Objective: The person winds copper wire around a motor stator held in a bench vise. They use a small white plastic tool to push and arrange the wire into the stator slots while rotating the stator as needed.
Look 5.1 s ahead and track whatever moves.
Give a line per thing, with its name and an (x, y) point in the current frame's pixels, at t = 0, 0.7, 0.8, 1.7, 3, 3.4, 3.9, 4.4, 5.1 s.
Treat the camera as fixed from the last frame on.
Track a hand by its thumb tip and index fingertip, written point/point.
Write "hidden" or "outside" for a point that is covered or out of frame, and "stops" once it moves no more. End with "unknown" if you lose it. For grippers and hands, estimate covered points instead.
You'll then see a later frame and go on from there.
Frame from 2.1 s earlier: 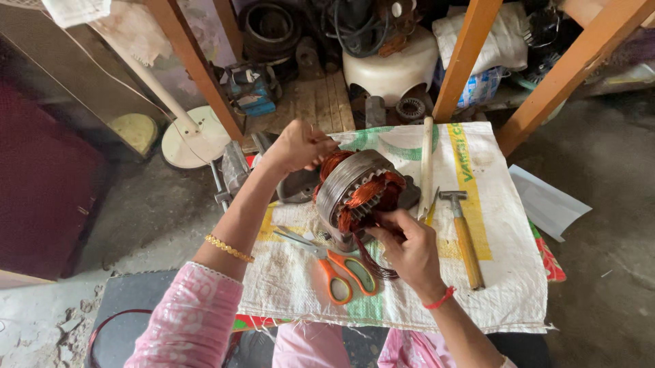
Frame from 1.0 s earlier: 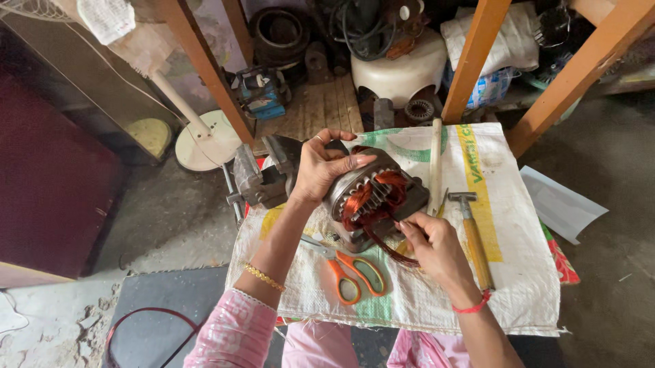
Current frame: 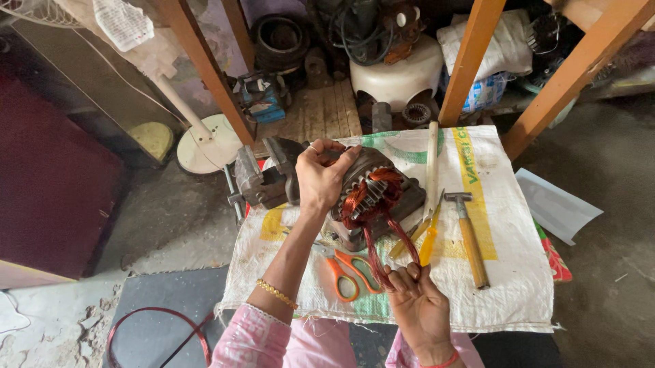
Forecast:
dark red copper wire coil: (391, 248) (412, 242) (413, 248) (396, 232) (376, 209) (377, 202) (373, 205) (376, 203) (370, 207)
left hand: (355, 148)/(345, 151) (398, 239)/(405, 198) (399, 257)/(419, 212) (382, 234)/(388, 223) (369, 218)/(369, 224) (365, 209)/(373, 216) (355, 219)/(368, 215) (363, 219)/(373, 224) (362, 219)/(372, 227)
right hand: (429, 263)/(417, 274) (422, 258)/(412, 271) (418, 261)/(409, 268) (400, 233)/(396, 226) (391, 207)/(389, 193) (391, 198)/(389, 185) (384, 188)/(391, 197) (385, 204)/(397, 178) (392, 207)/(375, 189)

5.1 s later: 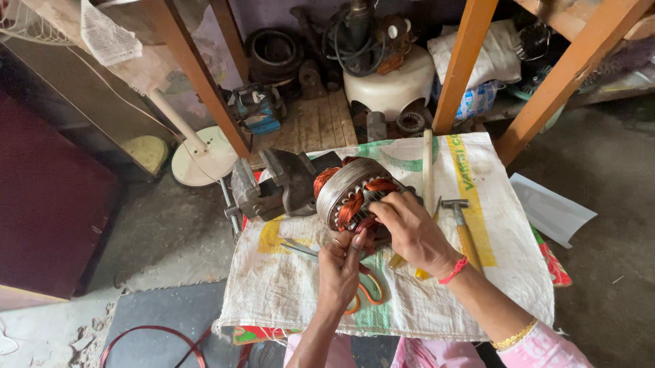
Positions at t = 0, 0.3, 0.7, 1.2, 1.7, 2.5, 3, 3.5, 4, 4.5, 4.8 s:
dark red copper wire coil: (368, 223) (376, 218) (375, 218) (377, 214) (377, 213) (382, 211) (385, 211) (374, 211) stops
left hand: (361, 235)/(370, 242) (355, 230)/(364, 236) (356, 227)/(365, 238) (373, 238)/(357, 224) (299, 190)/(299, 178) (327, 189)/(351, 183) (351, 187)/(367, 179) (347, 188)/(353, 188) (344, 188)/(349, 180) (344, 187)/(347, 182) (344, 193)/(351, 192)
right hand: (390, 223)/(372, 205) (399, 227)/(394, 205) (375, 245)/(371, 230) (368, 240)/(368, 234) (365, 232)/(368, 235) (365, 224)/(371, 232) (362, 223)/(366, 230) (360, 236)/(362, 228) (366, 229)/(367, 230) (361, 236)/(372, 237) (360, 232)/(367, 228)

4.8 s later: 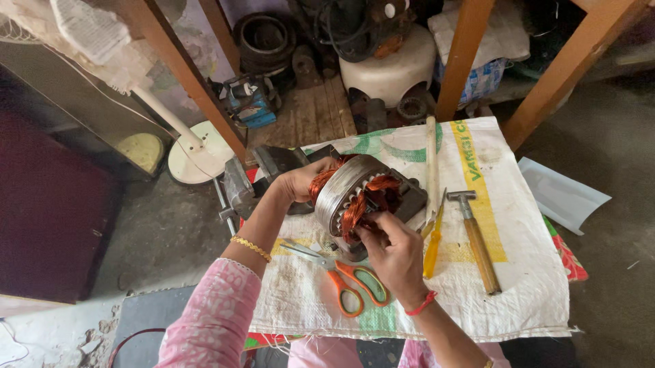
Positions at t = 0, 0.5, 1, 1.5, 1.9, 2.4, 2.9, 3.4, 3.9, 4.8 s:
dark red copper wire coil: (377, 205) (376, 206) (378, 205) (373, 206) (378, 219) (365, 219) (363, 219) (374, 217) (369, 218) hidden
left hand: (342, 187)/(350, 185) (345, 190)/(355, 169) (346, 189)/(352, 186) (347, 182)/(349, 180) (349, 175)/(356, 175) (341, 175)/(345, 177) (337, 185)/(344, 177) (340, 191)/(346, 181) (338, 191)/(325, 176) (337, 186)/(334, 174)
right hand: (360, 231)/(368, 227) (358, 222)/(357, 223) (359, 228)/(358, 229) (363, 229)/(362, 233) (351, 239)/(354, 236) (377, 192)/(377, 153) (376, 195)/(378, 150) (376, 229)/(375, 218) (373, 224)/(377, 218) (375, 214)/(374, 206)

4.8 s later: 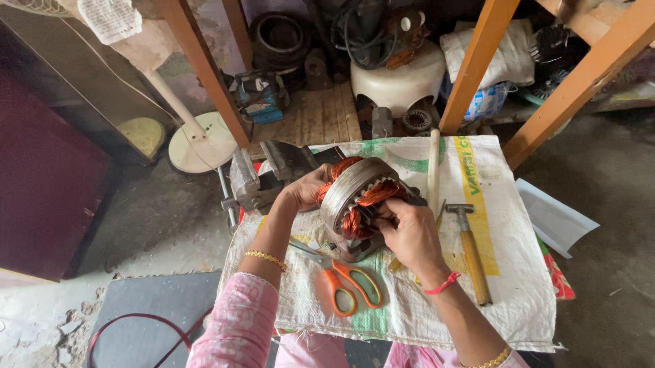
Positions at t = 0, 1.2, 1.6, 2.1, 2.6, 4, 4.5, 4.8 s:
left hand: (341, 190)/(338, 178) (340, 188)/(337, 176) (342, 191)/(347, 188) (340, 193)/(349, 186) (343, 191)/(348, 182) (346, 193)/(344, 177) (344, 190)/(344, 175) (344, 190)/(345, 185)
right hand: (379, 219)/(378, 211) (386, 217)/(385, 213) (382, 211)/(379, 207) (369, 232)/(374, 229) (365, 231)/(370, 219) (396, 227)/(391, 231) (461, 239)/(460, 233) (432, 229)/(446, 217)

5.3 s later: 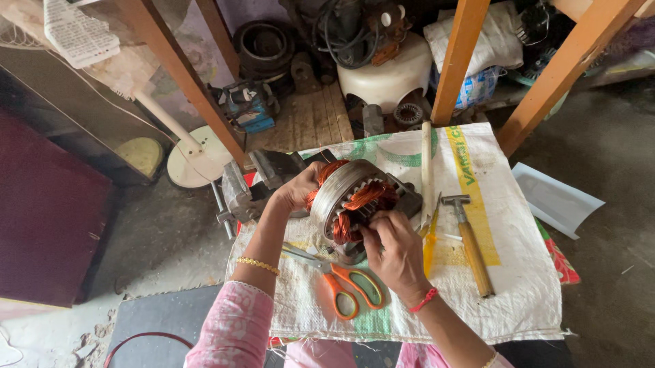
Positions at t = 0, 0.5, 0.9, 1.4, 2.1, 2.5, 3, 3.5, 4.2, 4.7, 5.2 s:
left hand: (339, 196)/(339, 183) (341, 202)/(339, 174) (345, 200)/(347, 192) (343, 203)/(347, 193) (333, 202)/(339, 195) (334, 196)/(336, 191) (334, 194)/(337, 187) (332, 197)/(335, 186) (339, 205)/(336, 191) (335, 191)/(327, 194) (333, 191)/(332, 190)

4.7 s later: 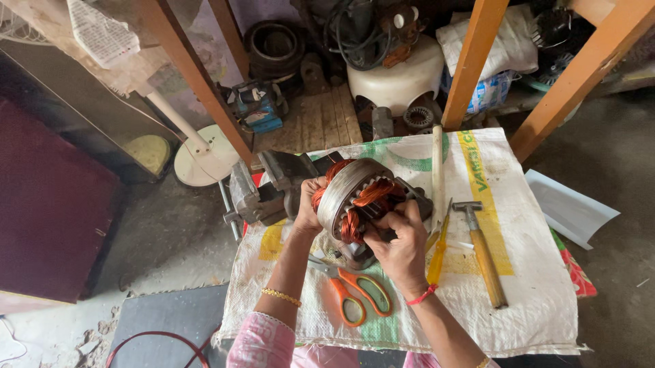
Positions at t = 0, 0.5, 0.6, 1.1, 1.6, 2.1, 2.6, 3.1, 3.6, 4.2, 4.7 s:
flat yellowish stick tool: hidden hidden hidden (429, 244) (430, 234) (431, 226) (365, 217) hidden hidden hidden hidden
right hand: (369, 228)/(381, 228) (368, 231)/(378, 228) (364, 231)/(374, 228) (461, 232)/(459, 219) (422, 259)/(423, 246) (436, 234)/(436, 224) (366, 219)/(372, 220) (364, 230)/(366, 215) (365, 222)/(368, 228) (374, 229)/(376, 227) (371, 216)/(373, 219)

